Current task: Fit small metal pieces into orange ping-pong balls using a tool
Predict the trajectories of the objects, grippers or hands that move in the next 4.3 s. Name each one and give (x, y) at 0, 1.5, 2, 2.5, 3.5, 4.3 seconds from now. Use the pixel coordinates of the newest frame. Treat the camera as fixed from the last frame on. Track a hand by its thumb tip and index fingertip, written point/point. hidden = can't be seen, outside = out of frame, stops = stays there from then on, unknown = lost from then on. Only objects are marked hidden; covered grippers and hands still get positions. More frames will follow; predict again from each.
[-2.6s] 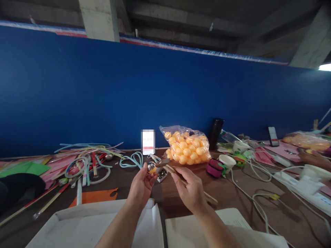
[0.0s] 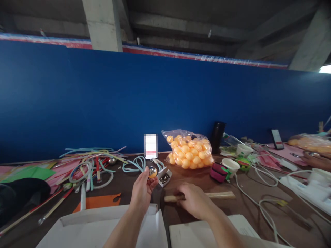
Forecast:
right hand: (181, 201)/(176, 196) (162, 158)/(158, 158) (156, 158)/(150, 156) (159, 156)/(156, 155) (160, 159)/(158, 161) (166, 175)/(166, 175)

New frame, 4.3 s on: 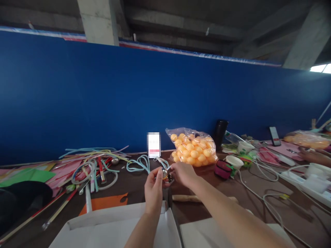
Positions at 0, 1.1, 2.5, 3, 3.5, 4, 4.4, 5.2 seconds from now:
orange ping-pong ball studded with tacks: (164, 175) (165, 175) (173, 174) (176, 176) stops
small metal thumbtack: hidden (179, 166) (184, 175) (182, 175) hidden hidden hidden hidden
left hand: (161, 170)/(162, 169) (163, 171)/(165, 169) (170, 172)/(171, 168) (175, 176)/(174, 167) (177, 178)/(177, 168) (177, 179)/(178, 168) (177, 179)/(178, 169) (174, 176)/(176, 168)
right hand: (172, 174)/(172, 174) (179, 166)/(179, 168) (185, 173)/(186, 179) (187, 174)/(185, 173) (186, 176)/(185, 177) stops

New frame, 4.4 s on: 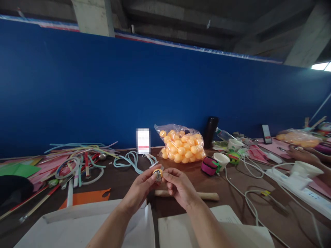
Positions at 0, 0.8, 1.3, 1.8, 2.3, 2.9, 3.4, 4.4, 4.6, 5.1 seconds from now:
left hand: (156, 175)/(161, 165) (153, 172)/(159, 164) (154, 173)/(161, 166) (155, 173)/(161, 171) (155, 173)/(163, 170) stops

